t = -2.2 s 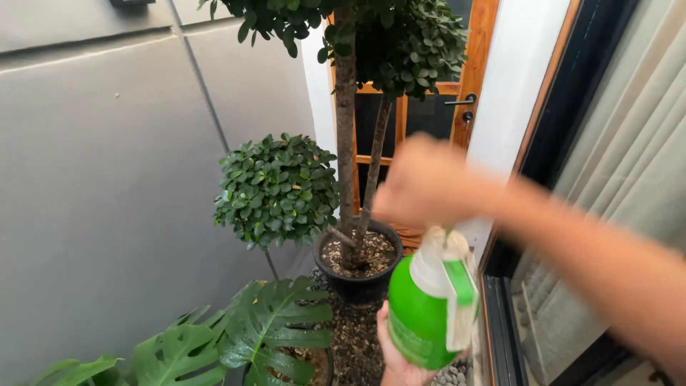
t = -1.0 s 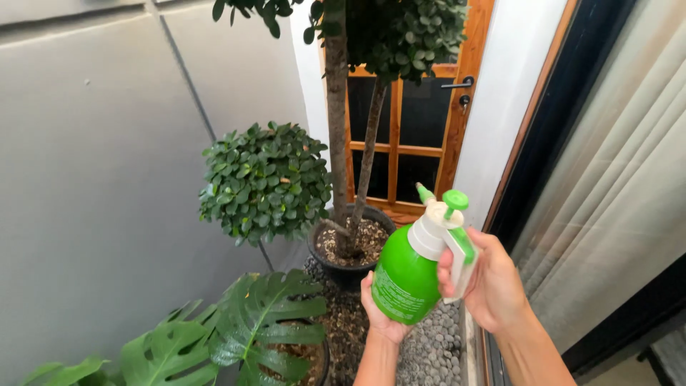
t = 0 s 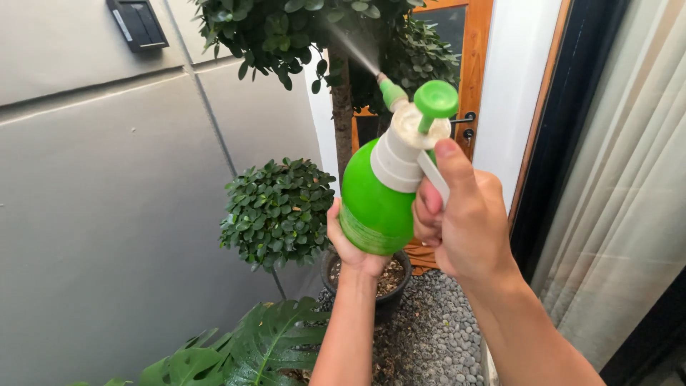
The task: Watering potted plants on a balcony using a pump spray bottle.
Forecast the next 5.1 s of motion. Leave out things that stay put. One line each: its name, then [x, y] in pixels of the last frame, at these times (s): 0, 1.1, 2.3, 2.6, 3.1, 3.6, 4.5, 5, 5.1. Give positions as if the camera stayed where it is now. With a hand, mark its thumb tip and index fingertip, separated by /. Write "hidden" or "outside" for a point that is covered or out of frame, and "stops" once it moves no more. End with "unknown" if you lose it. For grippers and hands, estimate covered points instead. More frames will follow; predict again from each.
green pump spray bottle: [390, 180] [435, 130] [421, 231] [379, 276] [337, 301] [343, 269] [312, 292] [323, 320] [332, 323]
left hand: [335, 197]/[371, 178] [369, 155]/[409, 137] [385, 262]/[413, 236] [349, 315]/[372, 283] [315, 333]/[339, 298] [314, 300]/[342, 272] [296, 325]/[315, 295] [313, 349]/[330, 319] [317, 351]/[336, 321]
right hand: [460, 141]/[445, 205] [535, 29]/[506, 94] [450, 164]/[457, 205] [384, 214]/[399, 250] [333, 237]/[343, 273] [352, 208]/[352, 245] [303, 227]/[311, 263] [311, 259]/[318, 293] [321, 260]/[328, 296]

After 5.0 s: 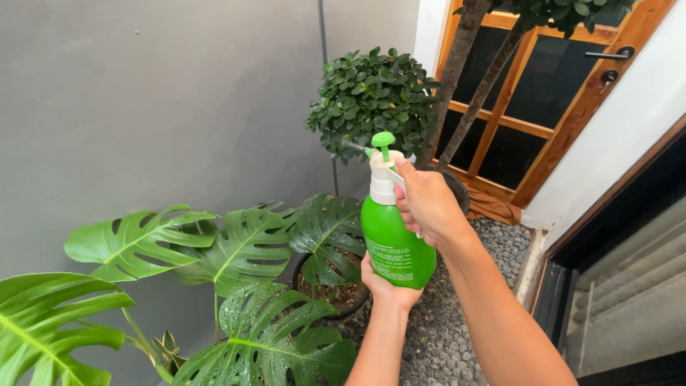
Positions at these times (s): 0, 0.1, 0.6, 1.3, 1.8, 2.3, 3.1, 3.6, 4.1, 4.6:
green pump spray bottle: [394, 223] [402, 228] [434, 221] [451, 193] [435, 189] [446, 182] [457, 218] [496, 274] [491, 272] [488, 255]
left hand: [374, 246]/[397, 225] [377, 249]/[402, 228] [406, 241]/[434, 226] [416, 219]/[446, 200] [404, 216]/[434, 197] [410, 208]/[441, 188] [422, 236]/[453, 216] [465, 289]/[495, 277] [456, 289]/[487, 274] [451, 272]/[483, 260]
right hand: [403, 159]/[402, 195] [413, 164]/[410, 200] [465, 164]/[450, 201] [489, 120]/[471, 165] [464, 111]/[452, 159] [483, 98]/[469, 147] [487, 148]/[482, 191] [520, 214]/[511, 245] [517, 218]/[510, 248] [524, 200]/[512, 233]

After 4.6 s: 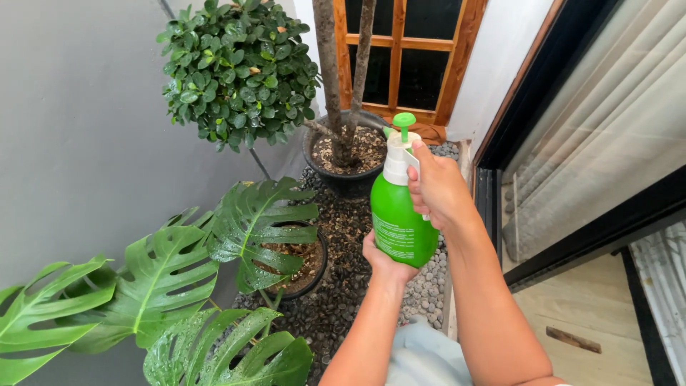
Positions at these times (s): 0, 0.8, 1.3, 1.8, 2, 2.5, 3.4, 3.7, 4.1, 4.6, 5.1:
green pump spray bottle: [404, 204] [406, 206] [410, 213] [424, 219] [430, 221] [439, 218] [430, 226] [423, 228] [402, 225] [392, 226] [393, 225]
left hand: [379, 229]/[405, 207] [427, 232]/[387, 160] [430, 233]/[396, 171] [445, 237]/[411, 177] [450, 239]/[415, 177] [458, 239]/[428, 176] [451, 246]/[417, 184] [443, 246]/[407, 189] [424, 243]/[388, 189] [413, 242]/[382, 191] [412, 241]/[382, 192]
right hand: [419, 141]/[416, 178] [422, 141]/[418, 178] [422, 150]/[419, 186] [436, 156]/[433, 190] [444, 156]/[441, 190] [456, 156]/[452, 190] [445, 164]/[442, 196] [435, 166]/[433, 198] [415, 166]/[414, 199] [404, 167]/[402, 200] [403, 167]/[402, 201]

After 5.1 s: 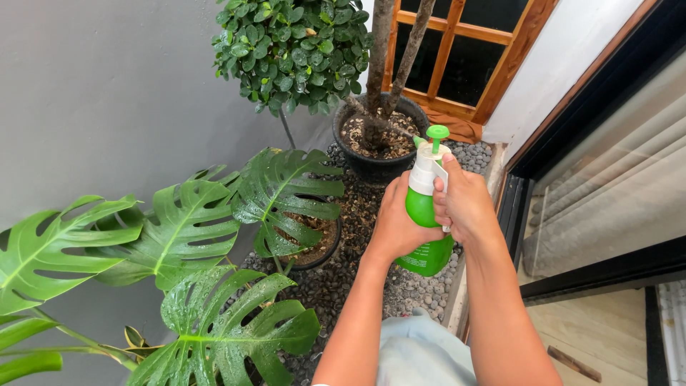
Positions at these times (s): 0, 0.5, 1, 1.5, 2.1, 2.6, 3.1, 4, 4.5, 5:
green pump spray bottle: [428, 211] [433, 208] [437, 204] [444, 206] [469, 175] [531, 79] outside hidden hidden hidden
left hand: [445, 230]/[422, 176] [451, 228]/[425, 170] [454, 226]/[427, 163] [461, 227]/[435, 164] [485, 213]/[456, 132] [538, 147]/[512, 15] [595, 62]/outside unknown
right hand: [450, 154]/[442, 188] [458, 152]/[447, 186] [465, 149]/[454, 184] [471, 147]/[460, 182] [518, 125]/[499, 168] outside/[590, 84] outside unknown

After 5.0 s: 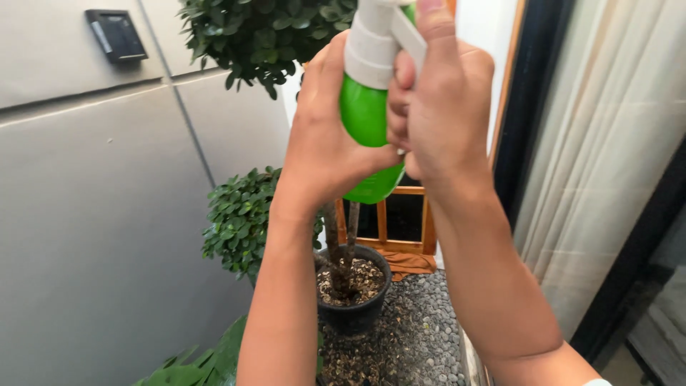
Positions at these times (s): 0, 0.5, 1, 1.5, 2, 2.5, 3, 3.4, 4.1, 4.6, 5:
green pump spray bottle: [372, 94] [414, 121] [452, 198] [423, 207] [423, 217] [436, 246] [422, 306] [413, 297] [419, 297] [418, 301] [406, 309]
left hand: [405, 146]/[353, 34] [437, 171]/[392, 68] [466, 238]/[423, 160] [372, 240]/[422, 228] [369, 239]/[403, 220] [380, 268]/[416, 249] [375, 315]/[410, 295] [369, 308]/[402, 288] [372, 308]/[407, 289] [371, 312]/[408, 294] [365, 318]/[396, 297]
right hand: [445, 0]/[418, 86] [489, 46]/[458, 119] [506, 146]/[490, 196] [493, 155]/[475, 201] [476, 164]/[459, 210] [442, 118]/[456, 130] [439, 165]/[450, 175] [399, 227]/[424, 228] [402, 168]/[442, 180] [402, 183]/[447, 191] [369, 218]/[404, 222]

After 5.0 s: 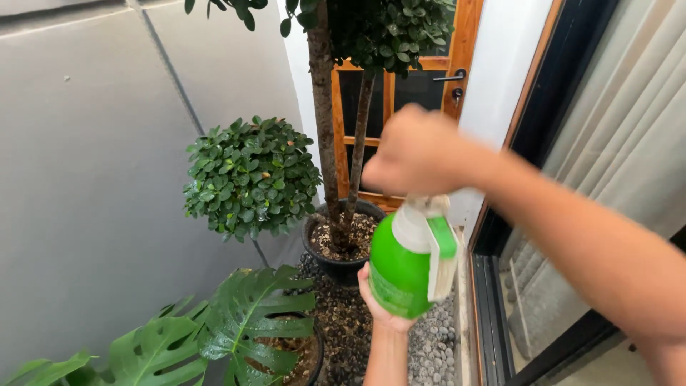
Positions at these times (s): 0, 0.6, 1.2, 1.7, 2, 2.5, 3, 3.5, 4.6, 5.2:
green pump spray bottle: [409, 255] [416, 253] [412, 257] [405, 248] [409, 241] [406, 258] [405, 253] [399, 249] [407, 256] [403, 251]
left hand: [365, 261]/[398, 242] [370, 257]/[404, 240] [369, 260]/[401, 240] [361, 255]/[399, 230] [360, 247]/[398, 228] [363, 263]/[399, 240] [361, 261]/[400, 237] [361, 258]/[402, 233] [362, 265]/[400, 240] [358, 256]/[396, 232]
right hand: [375, 158]/[415, 163] [412, 59]/[454, 77] [385, 99]/[432, 105] [366, 156]/[401, 162] [393, 52]/[439, 70] [366, 140]/[405, 148] [372, 106]/[415, 116] [363, 163]/[394, 170] [372, 160]/[406, 167] [363, 164]/[396, 170]

